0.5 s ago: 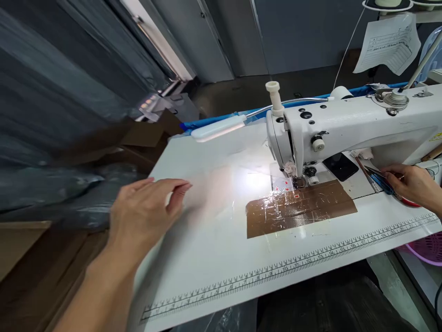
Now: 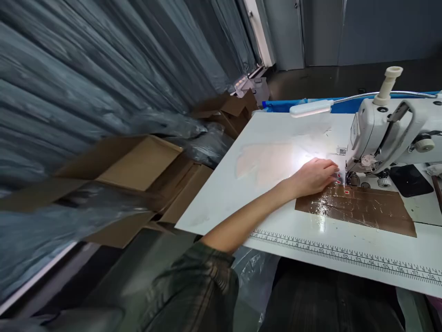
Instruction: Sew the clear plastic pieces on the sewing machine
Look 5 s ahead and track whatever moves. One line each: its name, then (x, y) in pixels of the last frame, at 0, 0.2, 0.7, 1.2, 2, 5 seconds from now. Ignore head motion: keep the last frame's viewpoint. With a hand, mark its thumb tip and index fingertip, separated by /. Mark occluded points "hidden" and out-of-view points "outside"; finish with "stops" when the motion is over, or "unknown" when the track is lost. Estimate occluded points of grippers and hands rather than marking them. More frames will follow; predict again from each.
clear plastic piece: (338, 180) (334, 178) (334, 197) (331, 199) (341, 207) (329, 188)
left hand: (333, 178)/(334, 177) (335, 173)/(330, 176) (329, 189)/(323, 198) (355, 247)/(355, 237) (350, 240)/(342, 217) (325, 184)/(332, 183)

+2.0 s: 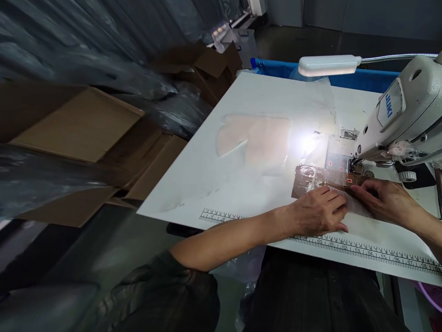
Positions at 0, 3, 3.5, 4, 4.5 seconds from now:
clear plastic piece: (345, 198) (331, 176) (343, 175) stops
left hand: (352, 233)/(342, 207) (328, 171)/(334, 170) (343, 170)/(347, 162) (343, 166)/(347, 162) (338, 169)/(345, 176)

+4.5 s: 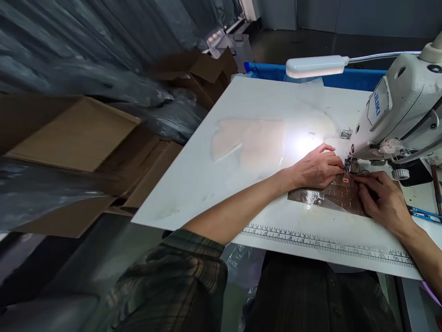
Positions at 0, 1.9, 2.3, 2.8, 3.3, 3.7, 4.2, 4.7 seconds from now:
clear plastic piece: (338, 173) (331, 177) (338, 170) (327, 132) hidden hidden hidden hidden
clear plastic piece: hidden hidden hidden hidden (322, 184) (324, 187) (344, 193) (335, 193)
left hand: (334, 169)/(341, 175) (334, 237)/(332, 221) (334, 191)/(337, 183) (338, 133)/(344, 125) (320, 169)/(312, 167) (315, 179)/(310, 174) (335, 165)/(328, 157) (310, 116)/(319, 119)
right hand: (360, 186)/(350, 178) outside/(441, 169) (389, 188)/(378, 186) (330, 200)/(316, 192) (348, 186)/(338, 186) (332, 201)/(334, 165) (342, 196)/(332, 195) (341, 204)/(335, 205)

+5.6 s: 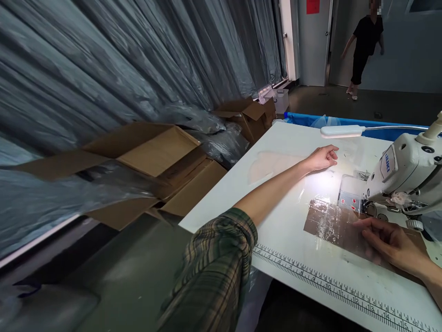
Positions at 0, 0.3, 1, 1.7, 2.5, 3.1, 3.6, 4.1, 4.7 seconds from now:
clear plastic piece: (354, 231) (352, 230) (350, 229) (356, 235) (361, 231) (363, 232) (360, 229) (359, 276) (355, 230)
left hand: (333, 163)/(338, 151) (332, 164)/(337, 156) (339, 154)/(337, 151) (350, 229)/(356, 220) (350, 202)/(339, 201) (350, 198)/(339, 199) (345, 195)/(334, 195) (395, 317)/(395, 283) (347, 203)/(337, 199)
right hand: (361, 228)/(351, 231) (358, 231)/(351, 231) (358, 232)/(351, 231) (363, 254)/(352, 232) (377, 218)/(376, 226) (375, 222)/(376, 235) (370, 215)/(381, 226) (344, 264)/(337, 255) (371, 218)/(364, 225)

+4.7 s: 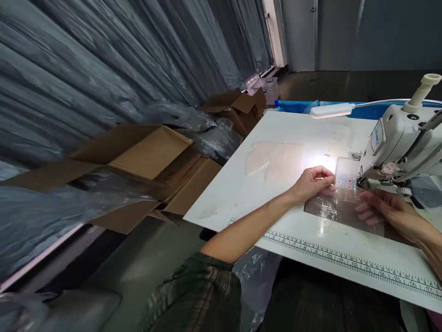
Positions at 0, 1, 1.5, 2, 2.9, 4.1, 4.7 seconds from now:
clear plastic piece: (349, 205) (351, 219) (320, 220) (326, 205) (338, 203) stops
left hand: (341, 181)/(332, 179) (348, 196)/(336, 196) (318, 146)/(319, 145) (322, 143)/(321, 139) (326, 152)/(325, 153) (304, 130)/(305, 134) (320, 130)/(320, 127)
right hand: (363, 191)/(358, 200) (364, 236)/(358, 233) (326, 217)/(318, 213) (336, 209)/(325, 207) (347, 202)/(337, 203) (344, 203)/(338, 211) (344, 204)/(339, 212)

